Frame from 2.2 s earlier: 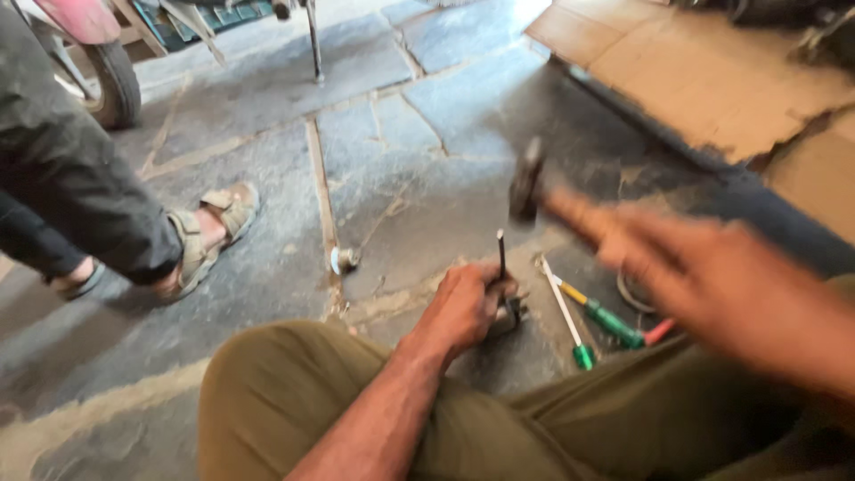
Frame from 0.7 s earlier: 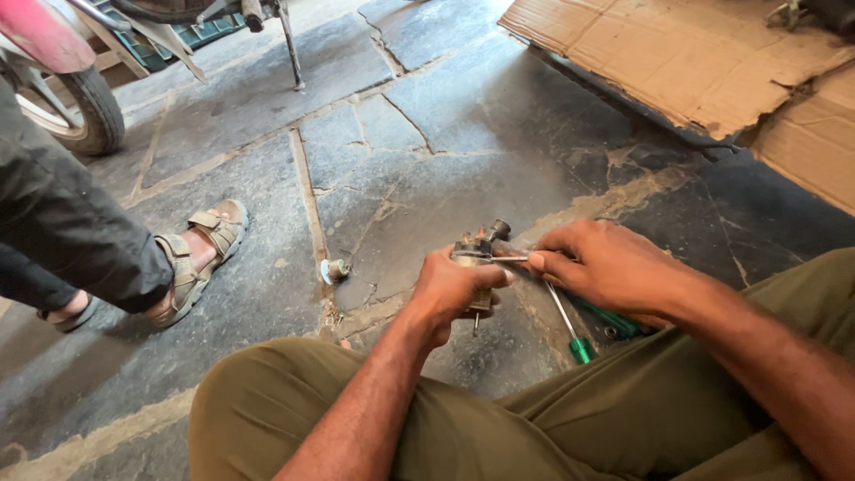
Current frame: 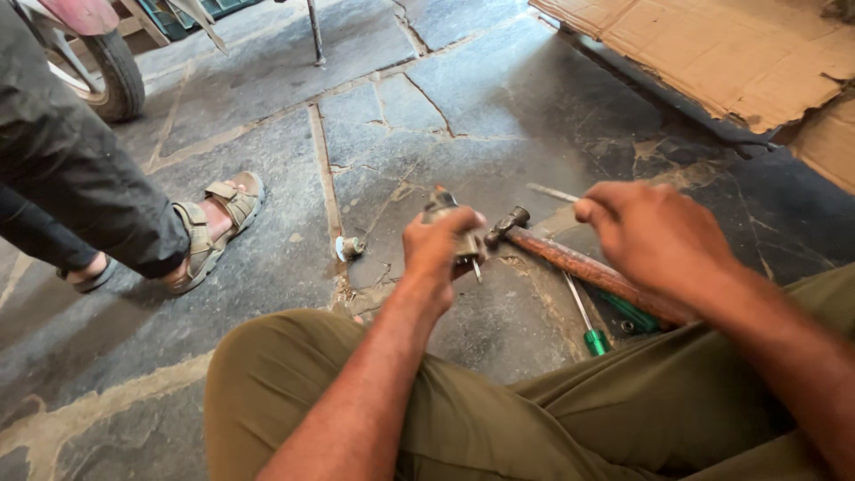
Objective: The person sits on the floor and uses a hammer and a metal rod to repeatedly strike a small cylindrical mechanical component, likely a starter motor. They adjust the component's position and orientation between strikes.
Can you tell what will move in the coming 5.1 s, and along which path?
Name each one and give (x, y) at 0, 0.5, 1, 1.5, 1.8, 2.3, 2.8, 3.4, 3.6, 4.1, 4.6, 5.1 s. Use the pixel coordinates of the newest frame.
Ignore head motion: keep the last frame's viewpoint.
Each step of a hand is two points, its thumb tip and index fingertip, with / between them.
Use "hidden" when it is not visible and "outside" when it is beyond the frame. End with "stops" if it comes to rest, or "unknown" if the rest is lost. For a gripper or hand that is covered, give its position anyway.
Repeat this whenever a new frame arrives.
thin flat-tipped metal rod: (561, 195) (531, 217) (505, 212) (513, 206) (521, 197) (526, 210) (528, 228) (529, 243) (529, 250) (525, 217) (524, 241) (523, 248)
cylindrical metal starter solenoid: (457, 232) (448, 235) (449, 235) (449, 235) (452, 229) (471, 239) (480, 248) (493, 262) (495, 266) (473, 250) (490, 259) (489, 267)
left hand: (479, 219)/(459, 216) (391, 178)/(456, 204) (391, 184)/(452, 204) (410, 174)/(462, 201) (410, 168)/(472, 191) (454, 170)/(486, 205) (472, 182)/(481, 216) (488, 196)/(493, 239) (485, 195)/(498, 234) (413, 188)/(486, 221) (447, 182)/(490, 245) (447, 192)/(511, 241)
right hand: (575, 213)/(578, 208) (546, 224)/(553, 221) (532, 222)/(533, 215) (540, 215)/(542, 214) (543, 203)/(549, 205) (551, 217)/(564, 214) (548, 233)/(561, 223) (554, 252)/(569, 244) (542, 253)/(561, 246) (544, 231)/(556, 224) (541, 253)/(550, 242) (528, 249)/(542, 245)

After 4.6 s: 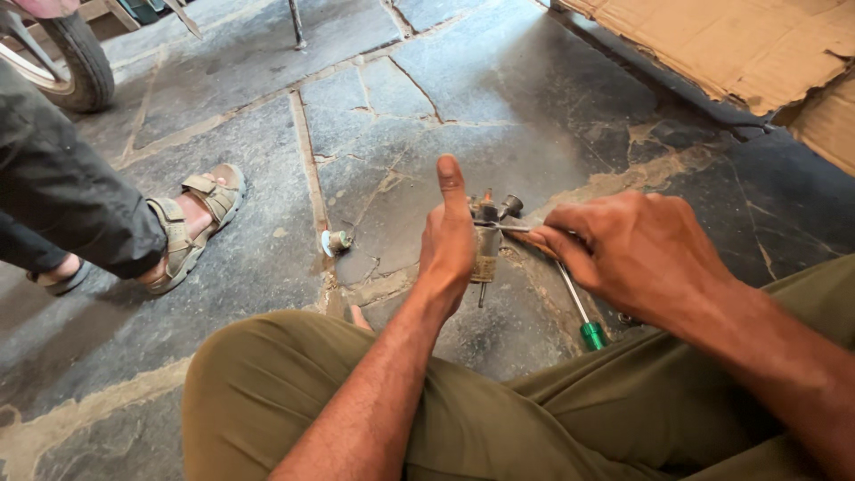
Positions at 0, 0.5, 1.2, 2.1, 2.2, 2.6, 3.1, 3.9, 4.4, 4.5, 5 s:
thin flat-tipped metal rod: (521, 228) (519, 236) (550, 217) (545, 180) (530, 191) (520, 215) (548, 215) (528, 204) (550, 219) (548, 217) (545, 195)
cylindrical metal starter solenoid: (485, 247) (484, 255) (502, 242) (471, 224) (470, 221) (476, 221) (494, 226) (481, 225) (492, 224) (492, 220) (480, 226)
left hand: (441, 166)/(486, 232) (441, 177)/(508, 227) (525, 219)/(519, 211) (506, 228)/(485, 204) (506, 221)/(488, 201) (513, 223)/(493, 202) (536, 212)/(512, 211) (430, 164)/(498, 209) (542, 217)/(509, 203) (541, 216)/(507, 201) (437, 165)/(496, 206)
right hand: (538, 241)/(548, 229) (525, 237)/(539, 233) (561, 221)/(571, 217) (560, 198)/(575, 197) (551, 204)/(563, 201) (541, 226)/(559, 215) (567, 223)/(585, 211) (552, 212)/(568, 201) (563, 222)/(584, 209) (564, 224)/(585, 216) (565, 207)/(585, 204)

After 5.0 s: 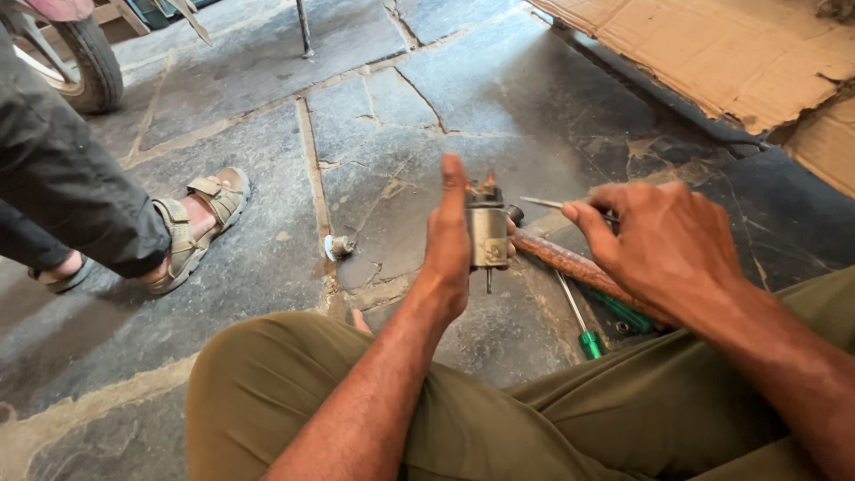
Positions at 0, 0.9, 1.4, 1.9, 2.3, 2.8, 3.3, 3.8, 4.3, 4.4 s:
thin flat-tipped metal rod: (552, 204) (551, 225) (559, 228) (522, 211) (547, 223) (543, 237) (559, 236) (539, 272) (538, 279) (537, 279)
cylindrical metal starter solenoid: (488, 232) (494, 229) (489, 224) (487, 232) (499, 237) (497, 237) (498, 293) stops
left hand: (447, 171)/(503, 213) (542, 216)/(517, 216) (537, 216)/(503, 205) (443, 164)/(503, 212) (538, 214)/(520, 218) (545, 246)/(495, 214) (517, 315)/(509, 273) stops
right hand: (571, 216)/(591, 214) (561, 231)/(586, 223) (573, 226)/(602, 233) (545, 225)/(577, 221) (558, 230)/(591, 219) (586, 228)/(610, 229) (568, 242)/(570, 226) (553, 276)/(547, 258) stops

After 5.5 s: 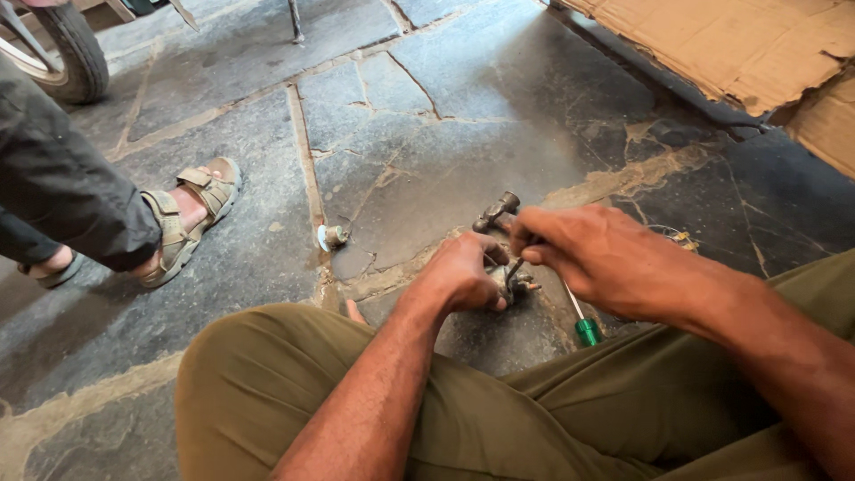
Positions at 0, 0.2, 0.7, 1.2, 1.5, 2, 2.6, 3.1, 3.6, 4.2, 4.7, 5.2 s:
wooden-handled ball-peen hammer: (502, 212) (502, 212) (502, 212) (549, 219) (597, 90) (674, 46) (756, 5) (625, 100) (608, 147) (587, 155) (593, 162) (554, 196)
thin flat-tipped metal rod: (517, 265) (512, 262) (514, 234) (504, 236) (504, 236) (501, 236) (504, 235) (508, 237) (503, 234) (505, 231) (501, 224) (513, 229)
left hand: (502, 306)/(501, 258) (503, 303)/(502, 257) (520, 256)/(514, 259) (514, 252)/(512, 255) (512, 252)/(511, 250) (511, 253)/(508, 252) (510, 260)/(507, 258) (510, 263)/(507, 261) (510, 256)/(507, 250) (512, 251)/(509, 246) (511, 252)/(506, 248) (512, 291)/(507, 257)
right hand: (525, 256)/(523, 240) (516, 250)/(525, 234) (536, 247)/(543, 208) (561, 232)/(570, 207) (625, 150)/(617, 124) (657, 193)/(650, 146) (661, 178)/(658, 123) (633, 196)/(633, 142) (655, 202)/(654, 150) (645, 220)/(647, 165) (640, 214)/(649, 165) (561, 204)/(576, 198)

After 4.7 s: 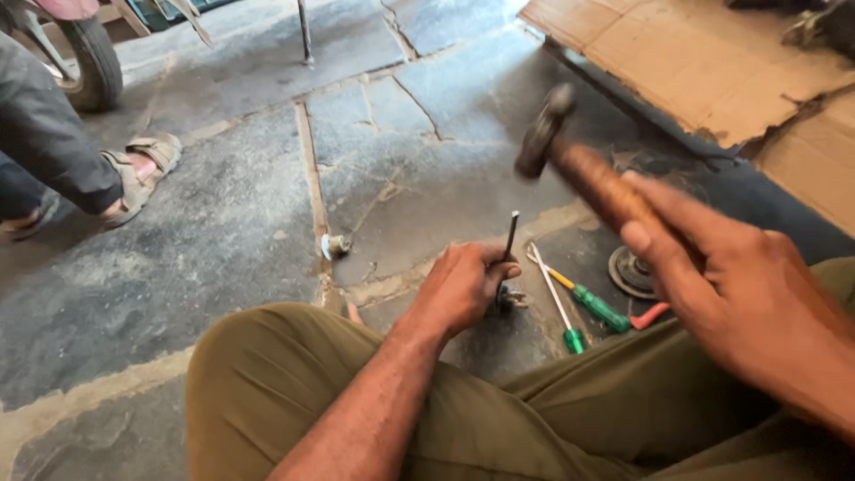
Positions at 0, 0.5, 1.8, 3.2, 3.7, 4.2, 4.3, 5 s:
wooden-handled ball-peen hammer: (604, 187) (563, 219) (572, 263) stops
thin flat-tipped metal rod: (509, 246) (520, 251) (541, 272) (518, 228) (529, 238) (523, 249) (526, 251) (537, 238)
cylindrical metal starter solenoid: (500, 299) (503, 297) (484, 269) (475, 250) (490, 261) (495, 271) (497, 273) (503, 264)
left hand: (518, 272)/(513, 269) (518, 311)/(513, 278) (516, 283)/(499, 281) (419, 178)/(487, 217) (457, 187)/(503, 234) (470, 190)/(520, 244) (466, 189)/(522, 244) (515, 218)/(530, 239)
right hand: (642, 238)/(649, 194) (566, 229)/(579, 224) (556, 290)/(552, 277) (533, 240)/(546, 252) (545, 252)/(562, 245) (540, 259)/(558, 254) (540, 259)/(555, 250) (556, 247)/(570, 244)

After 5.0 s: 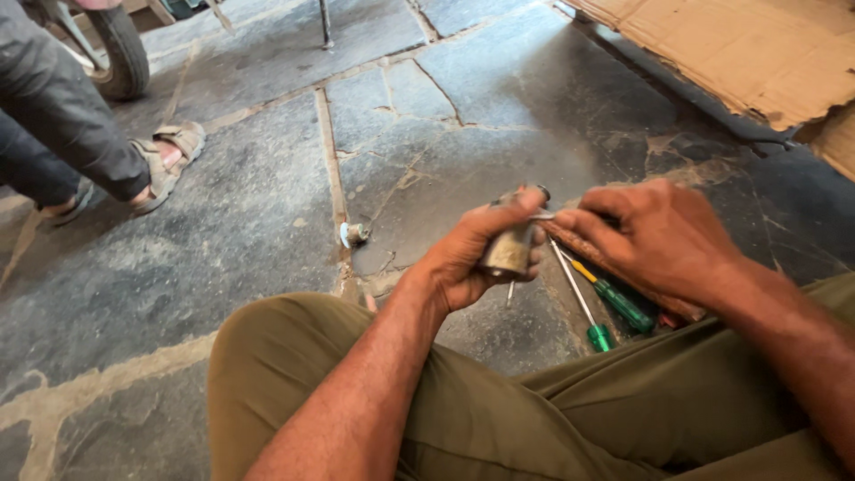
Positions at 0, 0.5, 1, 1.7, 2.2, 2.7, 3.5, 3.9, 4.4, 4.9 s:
thin flat-tipped metal rod: (546, 216) (538, 223) (532, 214) (537, 229) (539, 220) (541, 221) (574, 160) (579, 124) (596, 113) (579, 185)
cylindrical metal starter solenoid: (509, 243) (509, 247) (512, 239) (501, 226) (509, 237) (514, 240) (492, 220) (497, 256) (519, 295) hidden
left hand: (523, 195)/(539, 218) (553, 246)/(542, 233) (538, 237)/(543, 214) (525, 247)/(499, 218) (539, 242)/(531, 223) (543, 247)/(536, 225) (522, 214)/(500, 197) (509, 285)/(493, 260) (524, 326)/(505, 286) (570, 237)/(566, 232)
right hand: (566, 226)/(581, 223) (562, 229)/(589, 233) (556, 223)/(596, 223) (555, 232)/(581, 247) (559, 225)/(588, 232) (559, 230)/(585, 238) (591, 173)/(612, 186) (594, 147)/(606, 148) (608, 138)/(605, 118) (572, 202)/(572, 195)

